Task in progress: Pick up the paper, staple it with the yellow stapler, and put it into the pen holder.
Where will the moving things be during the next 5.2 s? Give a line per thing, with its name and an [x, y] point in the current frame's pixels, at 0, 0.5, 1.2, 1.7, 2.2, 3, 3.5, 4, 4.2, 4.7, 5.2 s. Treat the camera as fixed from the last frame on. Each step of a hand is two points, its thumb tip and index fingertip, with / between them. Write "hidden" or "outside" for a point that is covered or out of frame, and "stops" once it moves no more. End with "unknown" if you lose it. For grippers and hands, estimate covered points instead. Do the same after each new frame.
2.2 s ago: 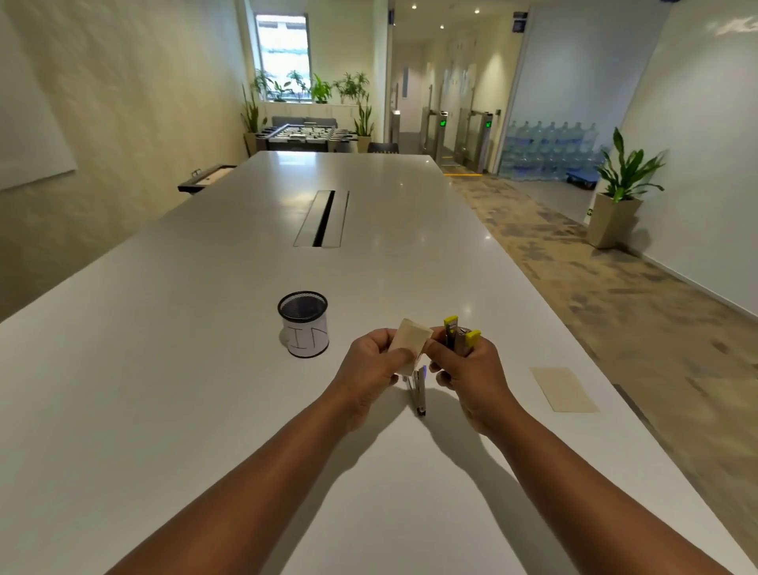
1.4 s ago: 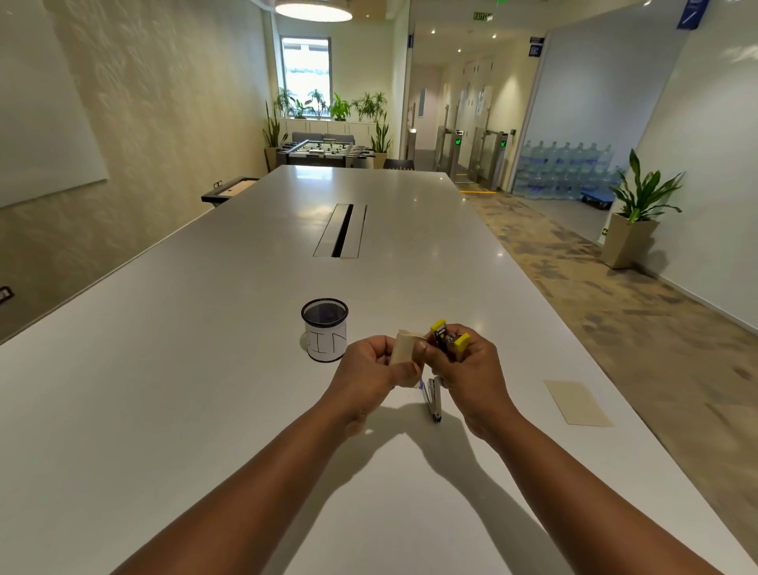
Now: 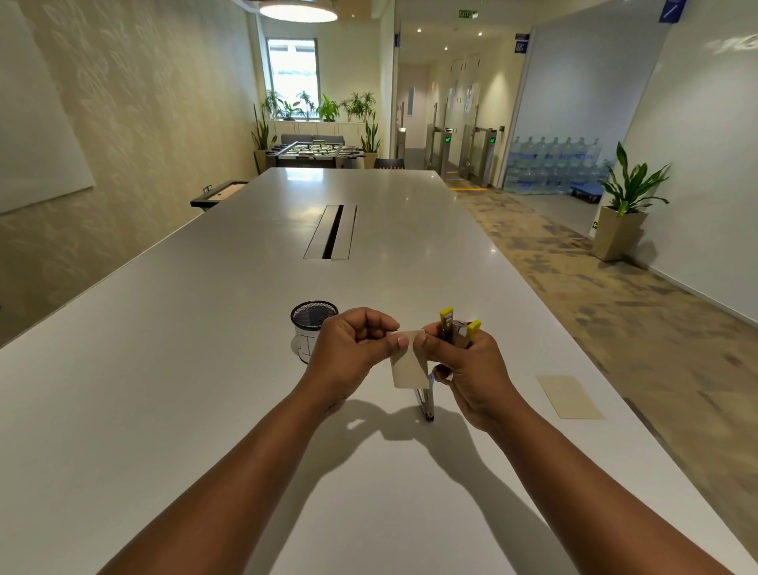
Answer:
small beige paper: [410, 360] [410, 363] [400, 365] [399, 372] [412, 355] [402, 354] [409, 349] [404, 336] [408, 342] stops
yellow stapler: [457, 332] [460, 332] [452, 338] [449, 342] [465, 336] [455, 345] [459, 349] [417, 388] [411, 387] [410, 385] [407, 384]
left hand: [403, 342]/[396, 330] [404, 345]/[394, 334] [387, 329]/[394, 338] [394, 336]/[376, 375] [398, 352]/[382, 389] [393, 354]/[400, 344] [392, 356]/[371, 337] [383, 349]/[383, 332] [385, 354]/[385, 337] [387, 359]/[390, 341] [387, 346]/[385, 329]
right hand: [418, 339]/[423, 342] [421, 338]/[425, 343] [415, 343]/[418, 348] [413, 344]/[418, 348] [427, 339]/[432, 340] [422, 346]/[417, 344] [429, 346]/[432, 337] [412, 351]/[401, 363] [404, 356]/[397, 353] [400, 355]/[395, 350] [398, 352]/[395, 347]

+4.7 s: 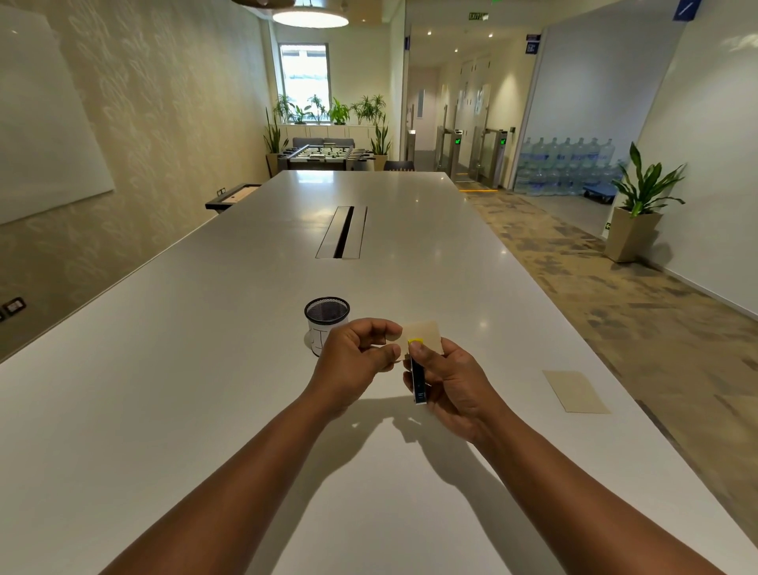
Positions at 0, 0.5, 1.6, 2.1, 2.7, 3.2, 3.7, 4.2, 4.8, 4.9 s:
small beige paper: [419, 336] [416, 336] [415, 337] [388, 325] [391, 331] [394, 333] [406, 329] [412, 317] [407, 331] [405, 331]
yellow stapler: [418, 373] [415, 372] [416, 378] [420, 376] [470, 372] [468, 375] [469, 380] [469, 388] hidden hidden
left hand: [397, 350]/[399, 332] [397, 336]/[395, 320] [403, 337]/[411, 344] [386, 328]/[385, 327] [392, 336]/[389, 331] [392, 338]/[391, 333] [387, 325]/[395, 308] [396, 321]/[399, 319] [400, 326]/[394, 321] [397, 322]/[392, 321]
right hand: [410, 345]/[404, 341] [407, 343]/[404, 338] [405, 340]/[402, 343] [407, 357]/[411, 355] [463, 371]/[485, 379] [457, 370]/[482, 379] [421, 343]/[416, 316] [427, 314]/[424, 317] [417, 330]/[410, 334] [419, 331]/[410, 330]

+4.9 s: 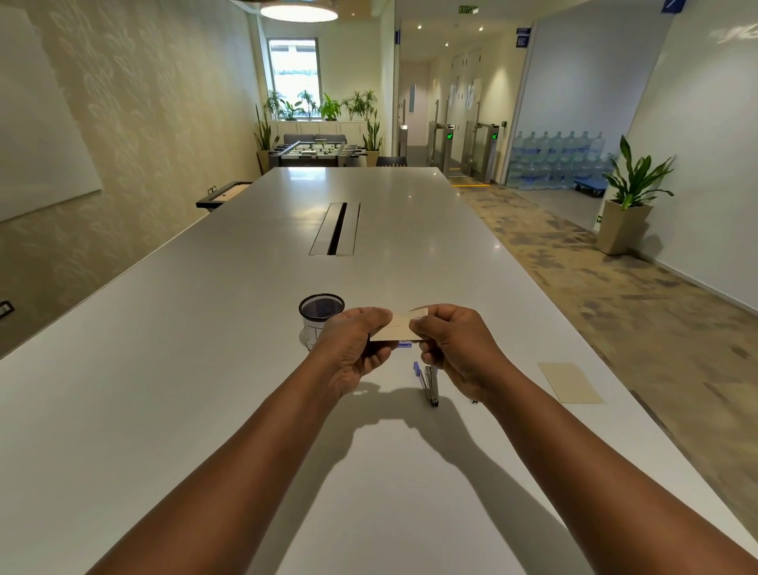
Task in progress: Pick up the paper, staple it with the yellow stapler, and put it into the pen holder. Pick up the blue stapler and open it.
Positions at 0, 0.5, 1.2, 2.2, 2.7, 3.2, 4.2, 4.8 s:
small beige paper: [400, 326] [401, 329] [402, 335] [403, 330] [400, 331] [385, 323] hidden hidden
left hand: [392, 318]/[387, 317] [392, 318]/[389, 319] [401, 329]/[393, 327] [398, 339]/[393, 320] [376, 350]/[383, 324] [352, 383]/[359, 393] [353, 381]/[358, 386] [354, 383]/[358, 386]
right hand: [414, 325]/[405, 325] [416, 326]/[411, 319] [413, 327]/[408, 328] [417, 327]/[413, 325] [423, 346]/[419, 333] [414, 323]/[398, 317] [355, 303]/[344, 302] [447, 361]/[436, 356]

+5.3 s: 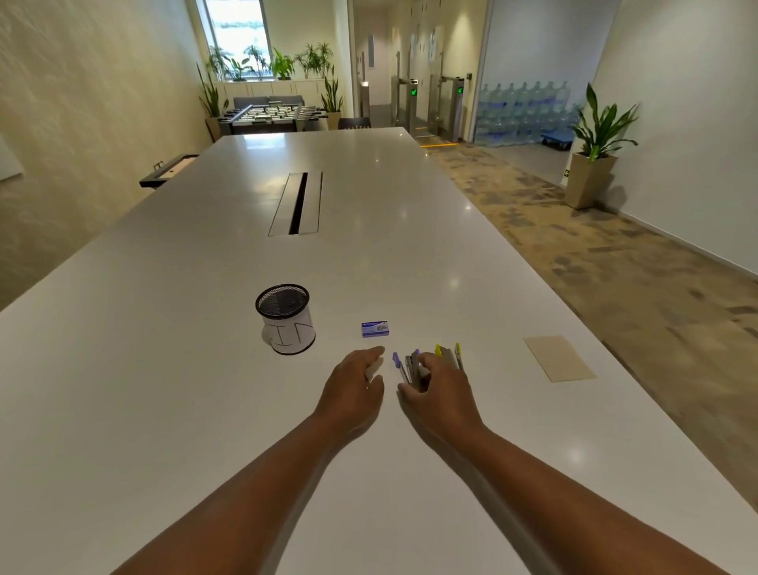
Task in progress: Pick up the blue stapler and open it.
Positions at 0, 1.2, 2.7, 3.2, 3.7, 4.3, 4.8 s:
blue stapler: [411, 369] [402, 362] [393, 383] [392, 404] stops
left hand: [378, 378]/[381, 349] [394, 356]/[392, 348] [376, 355]/[378, 358] stops
right hand: [402, 384]/[416, 383] [398, 369]/[407, 350] [413, 406]/[408, 409] [398, 394]/[394, 387] [382, 400]/[377, 356] [386, 399]/[387, 374] [393, 396]/[386, 388]

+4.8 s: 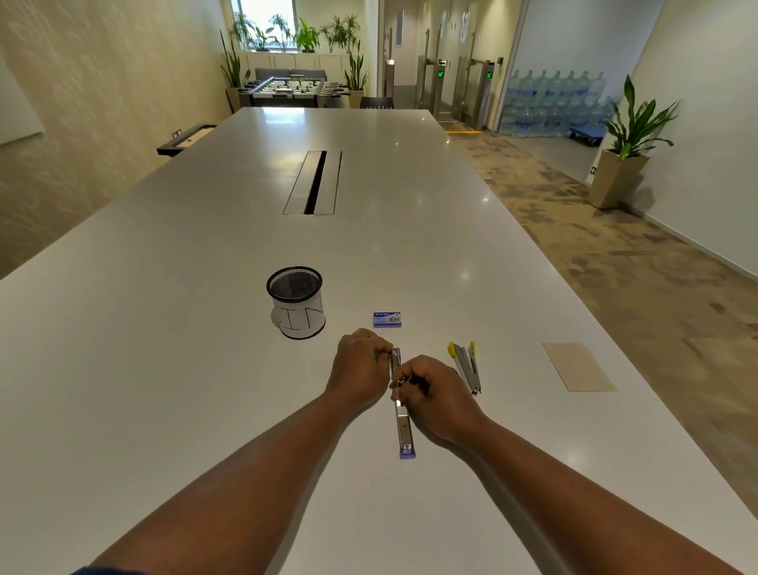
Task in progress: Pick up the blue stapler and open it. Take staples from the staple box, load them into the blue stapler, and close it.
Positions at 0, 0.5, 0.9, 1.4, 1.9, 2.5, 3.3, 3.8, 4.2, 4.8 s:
left hand: [382, 350]/[392, 349] [377, 341]/[378, 319] [389, 320]/[379, 303] [391, 320]/[389, 317] stops
right hand: [402, 392]/[396, 382] [414, 353]/[406, 346] [407, 320]/[406, 305] [400, 328]/[400, 315] [399, 321]/[402, 311] [405, 314]/[405, 316] [408, 318]/[410, 316] [401, 318]/[414, 318] [404, 317]/[415, 317] [399, 321]/[415, 321]

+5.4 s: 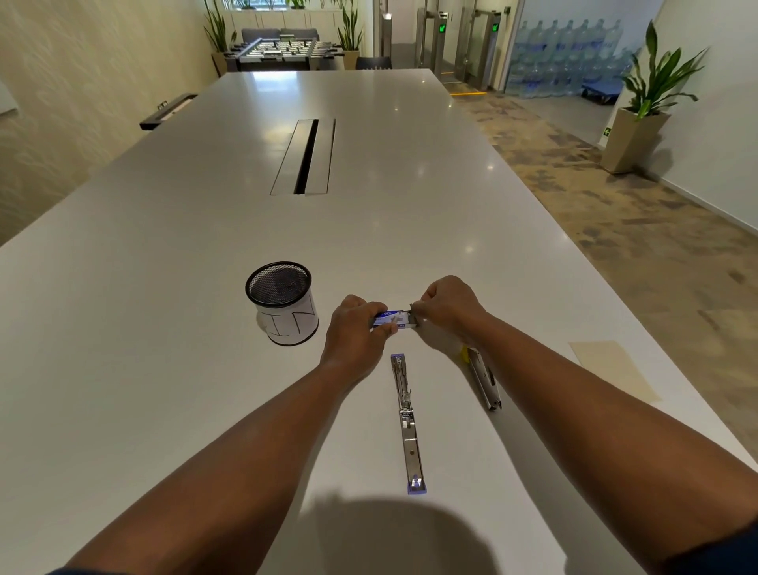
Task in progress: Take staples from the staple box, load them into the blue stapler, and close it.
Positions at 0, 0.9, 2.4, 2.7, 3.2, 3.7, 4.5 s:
small strip of staples: hidden [407, 343] [407, 343] [407, 343] [406, 342] [404, 341] [407, 402]
left hand: [393, 323]/[389, 312] [391, 323]/[388, 311] [394, 322]/[388, 310] [395, 321]/[388, 310] [392, 320]/[379, 295] [392, 339]/[404, 334] [382, 363]/[390, 364]
right hand: [412, 311]/[424, 318] [418, 318]/[411, 315] [411, 320]/[410, 317] [414, 320]/[411, 318] [412, 349]/[419, 344] [404, 345]/[415, 353] [410, 412]/[405, 410]

